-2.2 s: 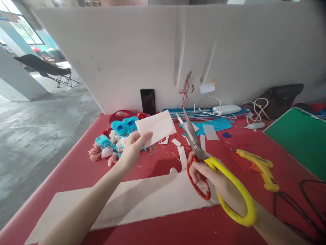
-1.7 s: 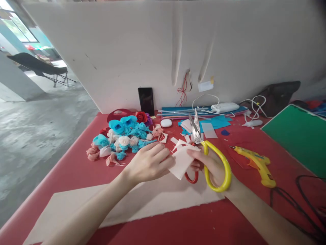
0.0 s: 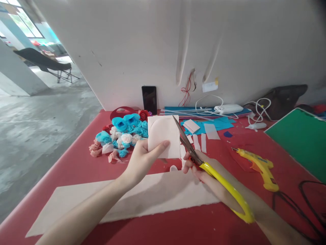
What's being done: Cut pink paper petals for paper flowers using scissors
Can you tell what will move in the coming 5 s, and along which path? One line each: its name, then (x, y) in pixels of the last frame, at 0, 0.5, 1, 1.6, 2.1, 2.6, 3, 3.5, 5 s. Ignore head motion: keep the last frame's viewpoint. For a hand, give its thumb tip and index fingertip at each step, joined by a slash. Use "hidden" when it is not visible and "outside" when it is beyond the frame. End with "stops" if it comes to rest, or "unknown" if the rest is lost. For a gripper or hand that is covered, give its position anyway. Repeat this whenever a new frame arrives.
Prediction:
scissors with yellow and red handles: (203, 165) (202, 168) (202, 168) (200, 171) (204, 169) (202, 169) (205, 167) (206, 166) (210, 150)
small pink paper petal piece: (164, 137) (166, 138) (166, 140) (165, 139) (161, 131) (166, 137) (167, 138) (165, 134) (184, 155)
left hand: (169, 143)/(168, 156) (171, 145)/(171, 161) (171, 146)/(173, 161) (170, 146)/(171, 163) (164, 137)/(166, 144) (169, 143)/(172, 152) (169, 145)/(172, 152) (167, 140)/(170, 148) (183, 160)/(178, 172)
right hand: (189, 170)/(185, 162) (189, 166)/(184, 165) (188, 165)/(185, 168) (185, 167)/(191, 184) (189, 165)/(187, 175) (187, 166)/(186, 182) (190, 161)/(188, 171) (191, 160)/(189, 171) (192, 160)/(194, 159)

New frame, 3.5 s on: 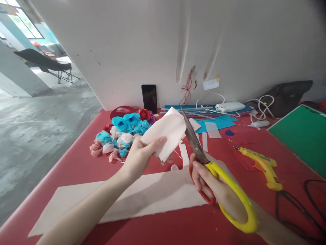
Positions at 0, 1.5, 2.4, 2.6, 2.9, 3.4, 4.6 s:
scissors with yellow and red handles: (208, 166) (212, 149) (200, 156) (201, 162) (196, 172) (197, 171) (197, 168)
small pink paper petal piece: (166, 133) (185, 155) (167, 136) (160, 130) (155, 129) (159, 131) (160, 132)
left hand: (167, 139)/(170, 147) (184, 159)/(178, 172) (171, 139)/(175, 153) (164, 134)/(168, 144) (160, 131)/(166, 138) (165, 137)/(170, 145) (165, 135)/(172, 143)
right hand: (192, 160)/(190, 171) (193, 160)/(196, 158) (191, 156)/(187, 163) (190, 162)/(184, 161) (186, 172)/(181, 169) (185, 170)/(182, 170) (187, 167)/(185, 172)

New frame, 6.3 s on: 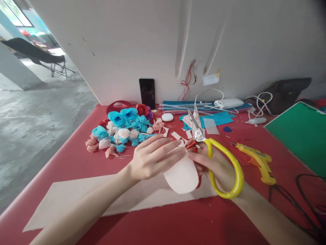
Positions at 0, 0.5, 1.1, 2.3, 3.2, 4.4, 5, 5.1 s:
scissors with yellow and red handles: (204, 144) (213, 146) (204, 145) (197, 173) (198, 172) stops
small pink paper petal piece: (181, 171) (179, 162) (163, 141) (161, 139) (164, 143) (162, 141) (167, 146) (167, 147)
left hand: (172, 156)/(183, 153) (167, 135)/(184, 158) (167, 137)/(169, 137) (162, 133)/(167, 138) (166, 138)/(170, 142) (165, 135)/(167, 140) (170, 141)/(173, 146) (170, 141)/(173, 146)
right hand: (187, 152)/(190, 148) (192, 157)/(195, 143) (193, 156)/(185, 144) (184, 170)/(179, 174) (184, 167)/(184, 175) (186, 168)/(183, 171) (184, 166)/(181, 171) (184, 167)/(181, 171)

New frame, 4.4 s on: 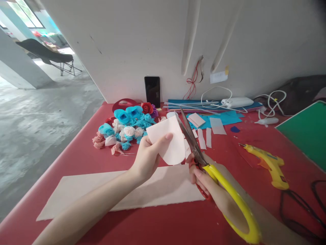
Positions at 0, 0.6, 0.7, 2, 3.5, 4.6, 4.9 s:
scissors with yellow and red handles: (205, 169) (205, 171) (205, 171) (220, 146) (214, 145) (240, 146) (247, 146)
small pink paper petal piece: (169, 140) (173, 145) (173, 145) (182, 145) (188, 168) (194, 155) (195, 153)
left hand: (172, 134)/(174, 138) (177, 140)/(179, 145) (177, 140)/(179, 144) (177, 136)/(183, 145) (193, 165)/(196, 146) (190, 155)/(181, 173) (187, 154)/(181, 173)
right hand: (193, 168)/(189, 170) (190, 166)/(187, 170) (191, 166)/(188, 170) (202, 154)/(199, 146) (199, 159)/(202, 157) (209, 145)/(214, 148) (215, 142)/(220, 145)

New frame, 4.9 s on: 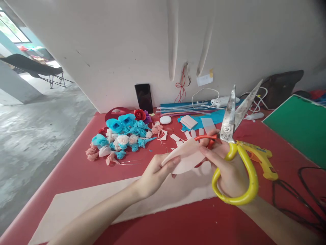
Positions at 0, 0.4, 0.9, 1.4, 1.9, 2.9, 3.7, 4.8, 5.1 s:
scissors with yellow and red handles: (228, 145) (207, 149) (211, 163) (205, 165) (205, 167) (204, 165) (204, 166) (204, 166) (211, 158)
small pink paper petal piece: (184, 156) (158, 133) (150, 127) (150, 128) (153, 131) (164, 140) (163, 138) (166, 141) (165, 143)
left hand: (178, 157)/(174, 177) (156, 139)/(147, 159) (148, 133)/(142, 149) (149, 133)/(143, 149) (150, 136)/(148, 145) (158, 147)/(160, 164) (157, 144)/(158, 160) (160, 146)/(158, 164) (159, 146)/(158, 163)
right hand: (202, 143)/(206, 145) (202, 158)/(187, 155) (207, 177)/(180, 176) (201, 174)/(178, 179) (204, 173)/(180, 182) (193, 179)/(176, 174) (193, 168)/(185, 184) (194, 163)/(192, 185) (201, 152)/(199, 174)

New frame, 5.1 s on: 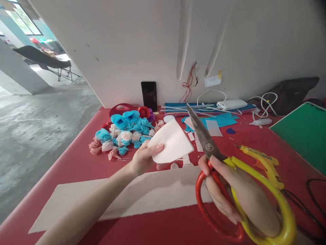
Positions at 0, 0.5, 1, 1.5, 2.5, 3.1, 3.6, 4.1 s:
scissors with yellow and red handles: (219, 161) (214, 160) (208, 172) stops
small pink paper petal piece: (171, 142) (168, 134) (185, 175) (186, 167) (172, 152) (180, 153) (158, 163) (159, 164)
left hand: (164, 145)/(161, 162) (164, 138)/(164, 154) (177, 164)/(181, 163) (178, 155)/(179, 144) (143, 172)/(148, 171) (145, 178)/(147, 181) (143, 183)/(150, 184) (141, 179)/(150, 179)
right hand: (208, 154)/(204, 177) (215, 162)/(220, 170) (194, 149)/(190, 171) (189, 166)/(183, 166) (175, 145)/(174, 147) (181, 144)/(183, 145) (158, 156)/(159, 156) (154, 164)/(154, 161)

